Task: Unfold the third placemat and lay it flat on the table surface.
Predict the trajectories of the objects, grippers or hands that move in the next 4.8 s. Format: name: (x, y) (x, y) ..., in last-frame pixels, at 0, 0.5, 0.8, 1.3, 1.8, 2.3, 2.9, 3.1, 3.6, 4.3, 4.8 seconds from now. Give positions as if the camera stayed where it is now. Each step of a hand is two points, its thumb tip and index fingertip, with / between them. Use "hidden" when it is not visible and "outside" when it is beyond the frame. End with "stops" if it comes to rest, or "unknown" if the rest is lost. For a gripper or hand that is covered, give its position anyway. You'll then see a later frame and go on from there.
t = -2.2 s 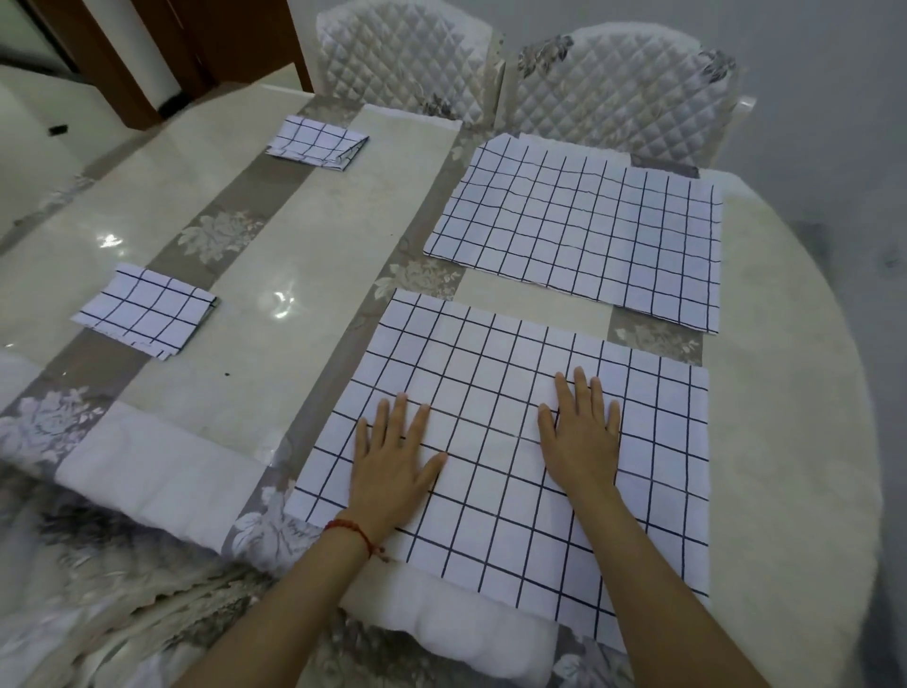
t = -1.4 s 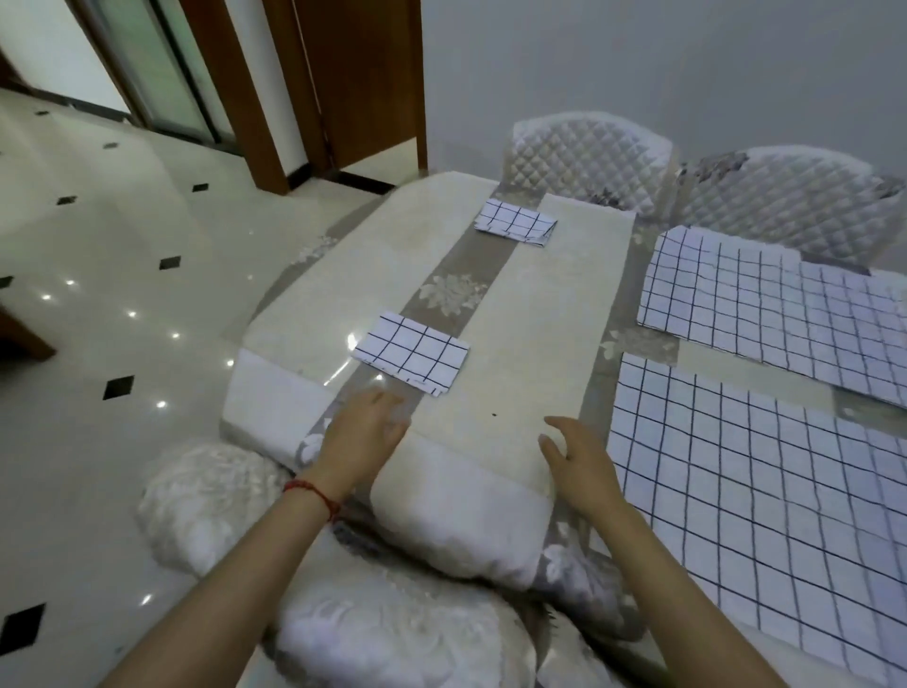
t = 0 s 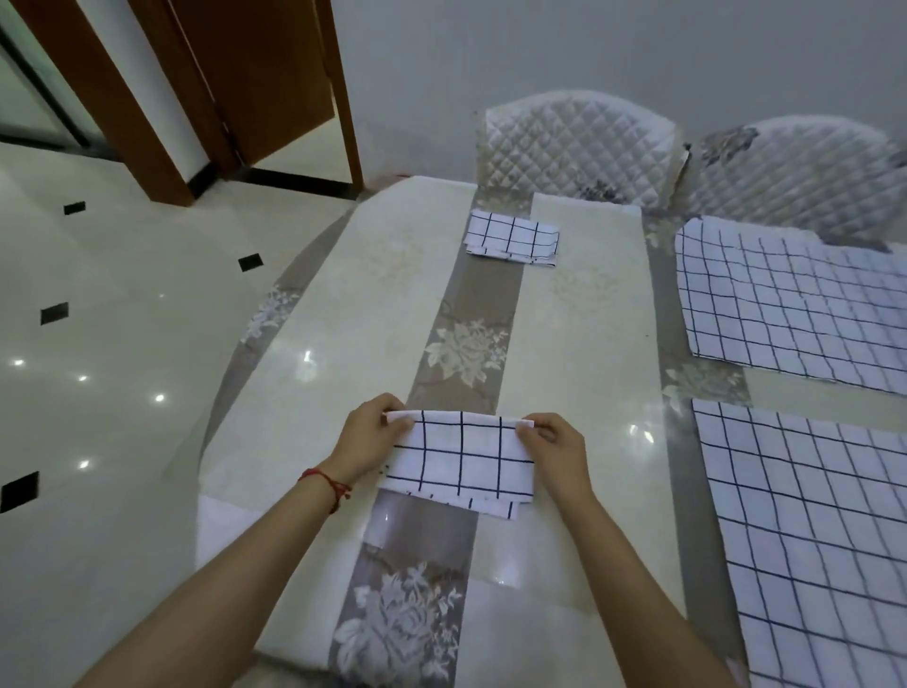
white grid-pattern placemat: (459, 458) (445, 458) (441, 572) (558, 635) (579, 546) (552, 575) (671, 586) (601, 592) (584, 635) (631, 527) (741, 678)
left hand: (406, 417)/(403, 422) (371, 419)/(356, 393) (485, 517)/(488, 441) (487, 480)/(454, 524) (468, 374)/(402, 431) (615, 408)/(586, 457) (527, 449)/(529, 481) (541, 400)/(548, 424) (616, 392)/(647, 433) (389, 302)/(388, 286) (819, 383)/(839, 479)
right hand: (520, 426)/(519, 424) (493, 457)/(501, 483) (446, 468)/(453, 484) (629, 548)/(647, 581) (887, 473)/(892, 451) (648, 477)/(675, 417) (906, 393)/outside (856, 412)/(856, 379) (574, 478)/(583, 446) outside (891, 368)/(867, 442)

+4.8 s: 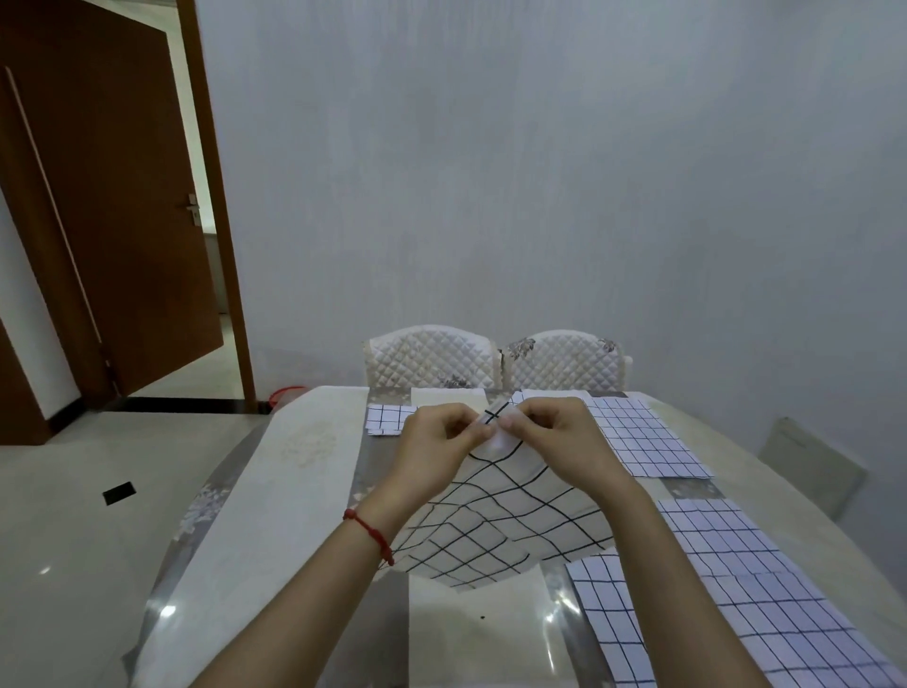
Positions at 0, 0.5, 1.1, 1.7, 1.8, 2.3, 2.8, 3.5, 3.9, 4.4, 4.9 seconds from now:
white grid-pattern placemat: (493, 511) (482, 540) (468, 552) (457, 557) (461, 557) (475, 567) (452, 519) (475, 587) (443, 547) (397, 452) (393, 505)
left hand: (492, 424)/(489, 438) (476, 411)/(481, 424) (463, 404)/(473, 420) (459, 411)/(473, 419) (461, 413)/(474, 424) (463, 429)/(467, 437) (404, 414)/(405, 421) (491, 414)/(499, 428) (452, 391)/(447, 402) (385, 288)/(390, 306) (284, 270)/(292, 289)
right hand: (497, 414)/(498, 432) (483, 423)/(501, 434) (490, 411)/(492, 401) (456, 424)/(450, 423) (454, 427)/(444, 424) (466, 430)/(455, 430) (504, 419)/(496, 425) (503, 413)/(497, 419) (501, 422)/(478, 371) (437, 412)/(427, 392) (452, 468)/(480, 484)

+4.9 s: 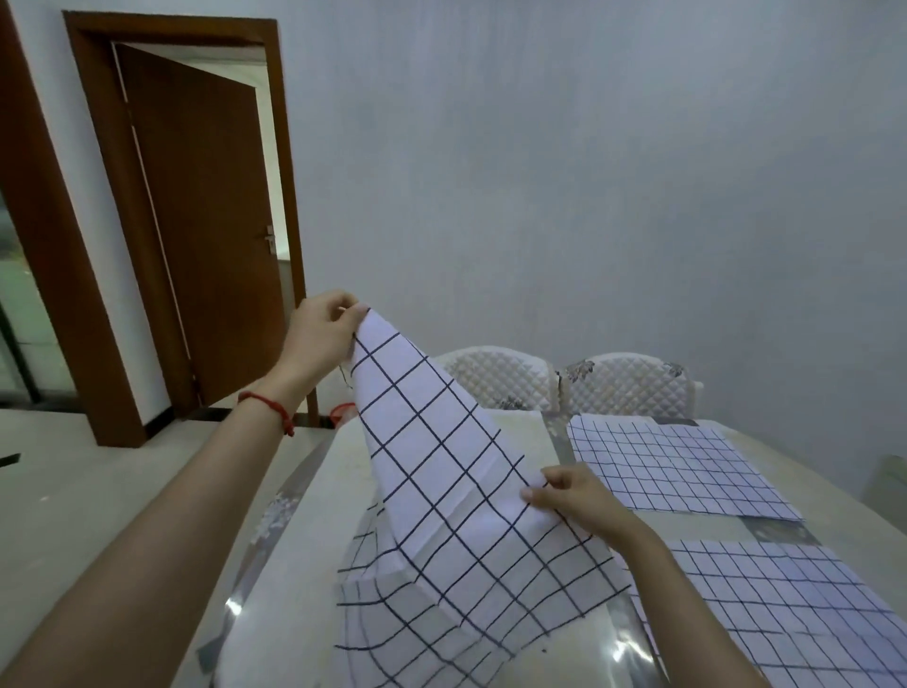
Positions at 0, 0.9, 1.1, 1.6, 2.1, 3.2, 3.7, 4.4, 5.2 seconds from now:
white grid-pattern placemat: (461, 525) (452, 577) (448, 603) (465, 613) (458, 620) (456, 638) (454, 636) (454, 622) (454, 622)
left hand: (365, 298)/(371, 316) (321, 505)/(328, 517) (332, 515)/(335, 525) (358, 568)/(336, 566) (347, 569)/(335, 558) (328, 602)/(319, 601) (324, 599)/(322, 603) (448, 625)/(434, 585) (450, 626)/(432, 599)
right hand: (517, 491)/(545, 510) (508, 502)/(519, 499) (515, 527)/(525, 513) (500, 602)/(516, 571) (495, 626)/(516, 593) (491, 649)/(515, 612) (490, 649)/(514, 612) (490, 641)/(514, 606) (453, 591)/(456, 560)

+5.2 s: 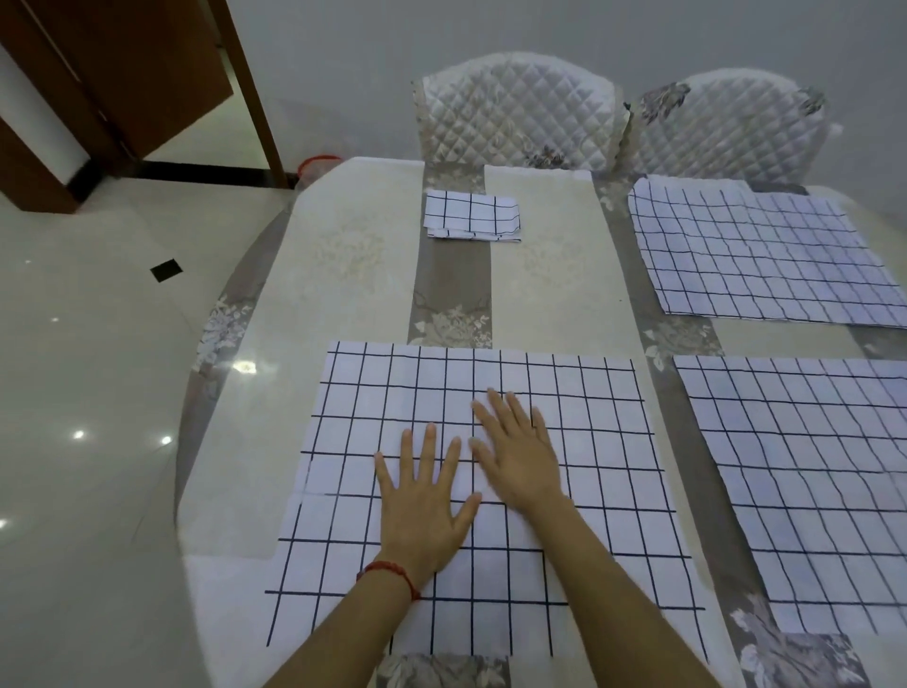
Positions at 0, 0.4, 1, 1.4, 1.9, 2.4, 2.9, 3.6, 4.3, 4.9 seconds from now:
left hand: (477, 483)/(450, 441) (477, 488)/(450, 441) (388, 503)/(367, 446) (249, 561)/(230, 516) outside outside outside outside (173, 176)/(172, 183) (338, 119)/(345, 129)
right hand: (477, 434)/(479, 394) (518, 440)/(536, 401) (487, 475)/(501, 433) (387, 503)/(393, 459) outside/(26, 677) outside/(56, 657) (49, 479)/(80, 471) (101, 310)/(126, 317) (213, 210)/(211, 212) (343, 164)/(356, 170)

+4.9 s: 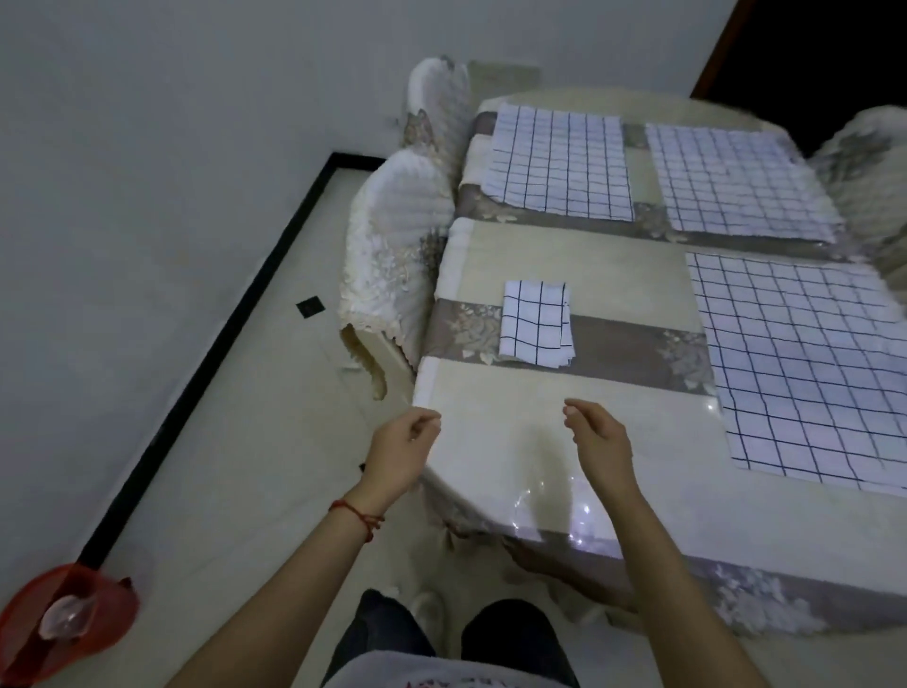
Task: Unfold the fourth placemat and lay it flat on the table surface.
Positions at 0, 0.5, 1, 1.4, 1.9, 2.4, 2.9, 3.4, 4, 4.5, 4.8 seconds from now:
white grid-pattern placemat: (537, 323) (535, 325) (528, 324) (529, 315) (573, 271) (509, 257) (355, 243) (109, 284) outside (11, 186) (54, 128)
left hand: (435, 424)/(442, 420) (495, 337)/(502, 342) (499, 332)/(507, 334) (491, 322)/(509, 316) (514, 250)/(495, 201) (460, 156)/(459, 188) (223, 174)/(248, 194) outside outside outside outside
right hand: (569, 409)/(561, 401) (570, 343)/(567, 343) (551, 339)/(554, 341) (584, 267)/(589, 251) (573, 209)/(569, 210) (577, 163)/(601, 190) (415, 183)/(419, 207) (117, 175)/(131, 206) outside outside outside

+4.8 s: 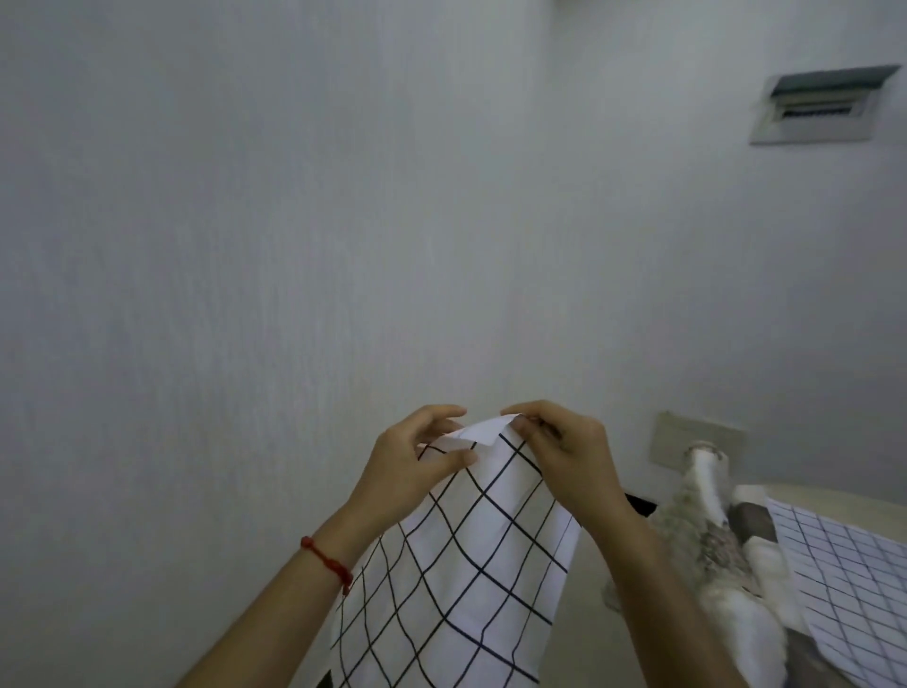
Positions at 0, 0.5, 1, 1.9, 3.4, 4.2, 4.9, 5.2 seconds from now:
white grid-pattern placemat: (461, 567) (520, 469) (564, 423) outside outside outside stops
left hand: (475, 452)/(472, 412) (565, 359)/(570, 371) (603, 291)/(602, 306) outside/(904, 484) outside outside outside outside
right hand: (515, 418)/(501, 414) (593, 430)/(591, 425) (637, 492)/(657, 498) outside outside outside outside outside

